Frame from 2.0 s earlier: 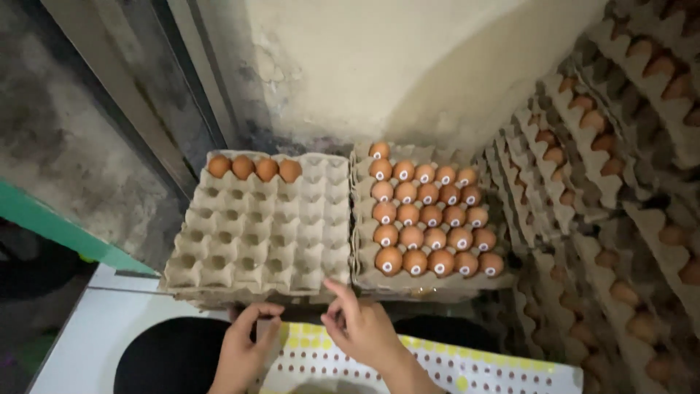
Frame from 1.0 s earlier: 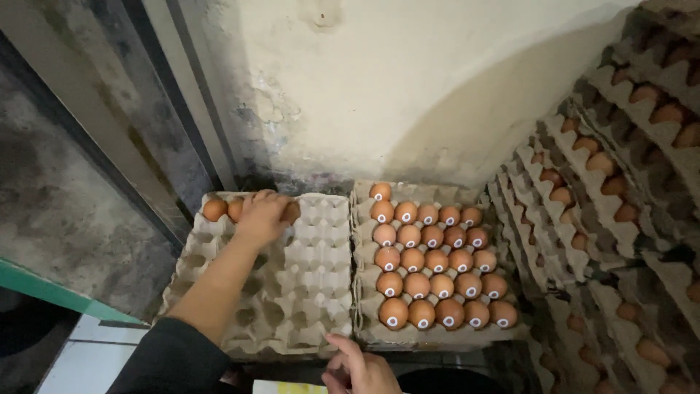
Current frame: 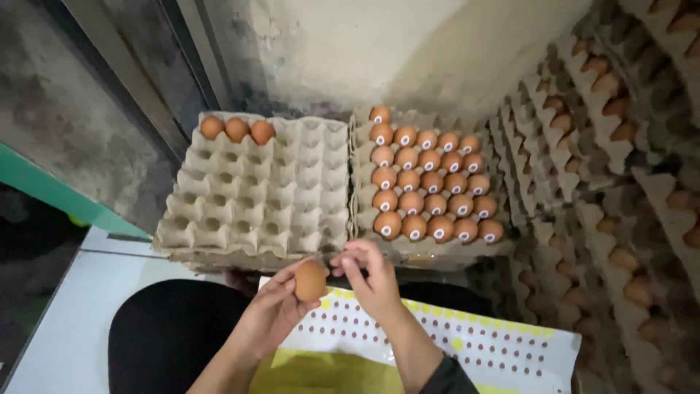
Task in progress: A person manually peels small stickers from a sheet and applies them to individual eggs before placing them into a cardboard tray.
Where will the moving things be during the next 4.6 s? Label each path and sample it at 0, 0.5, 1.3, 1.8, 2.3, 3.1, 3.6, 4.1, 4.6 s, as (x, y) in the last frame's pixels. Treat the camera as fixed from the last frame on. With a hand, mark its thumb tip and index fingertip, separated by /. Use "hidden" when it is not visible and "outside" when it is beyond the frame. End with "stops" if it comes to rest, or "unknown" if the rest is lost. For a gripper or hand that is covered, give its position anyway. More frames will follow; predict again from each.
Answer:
small white oval sticker: (336, 263) (336, 281) (328, 290) stops
left hand: (293, 284)/(314, 259) (297, 280)/(318, 258) (306, 286)/(320, 265) stops
right hand: (345, 264)/(347, 248) (343, 271)/(342, 274) (330, 284)/(335, 286) (331, 285)/(335, 286) (331, 286)/(335, 287) stops

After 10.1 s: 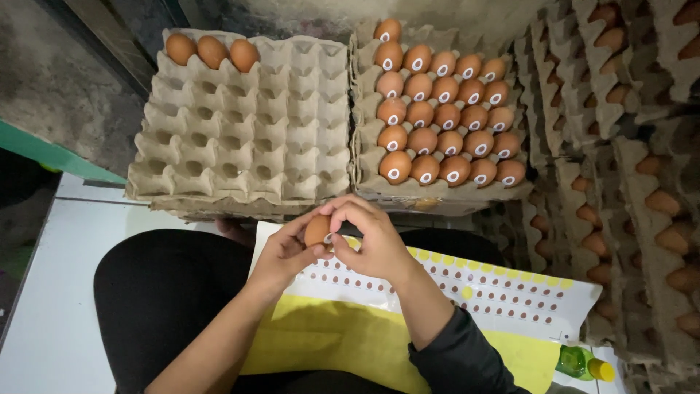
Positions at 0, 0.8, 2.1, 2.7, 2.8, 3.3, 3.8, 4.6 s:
right hand: (331, 237)/(334, 233) (329, 244)/(330, 233) (321, 236)/(324, 222) stops

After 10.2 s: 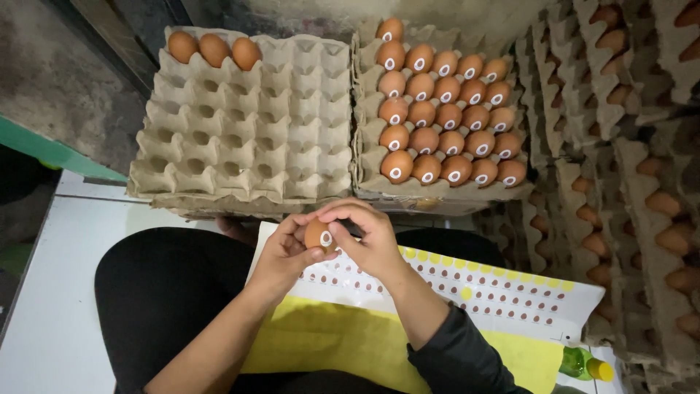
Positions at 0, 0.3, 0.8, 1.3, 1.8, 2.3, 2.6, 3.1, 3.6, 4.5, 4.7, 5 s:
right hand: (328, 226)/(323, 220) (324, 228)/(323, 220) (324, 226)/(322, 218) (321, 229)/(317, 215) (316, 238)/(313, 215) (326, 229)/(316, 215) (326, 230)/(316, 215) (326, 229)/(321, 216) (325, 228)/(319, 216) (322, 246)/(320, 226) (323, 251)/(319, 228) (329, 250)/(320, 233)

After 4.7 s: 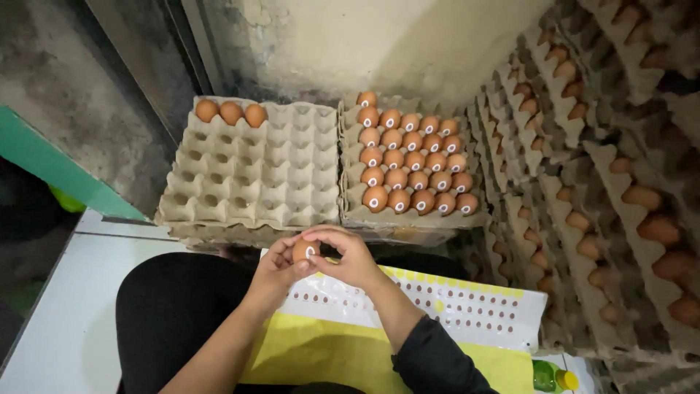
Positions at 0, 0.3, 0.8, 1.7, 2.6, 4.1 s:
brown egg: (306, 252) (305, 258) (308, 263) (311, 270) (313, 275) (384, 93)
small white oval sticker: (310, 252) (310, 259) (312, 266) (315, 272) (318, 283) (382, 99)
left hand: (305, 266)/(299, 241) (304, 270)/(302, 246) (310, 278)/(308, 248) (309, 280)/(308, 253) (307, 301)/(307, 241) (274, 263)/(271, 247)
right hand: (309, 259)/(306, 240) (314, 257)/(307, 243) (316, 264)/(310, 250) (319, 276)/(313, 256) (332, 285)/(306, 259) (396, 98)/(379, 87)

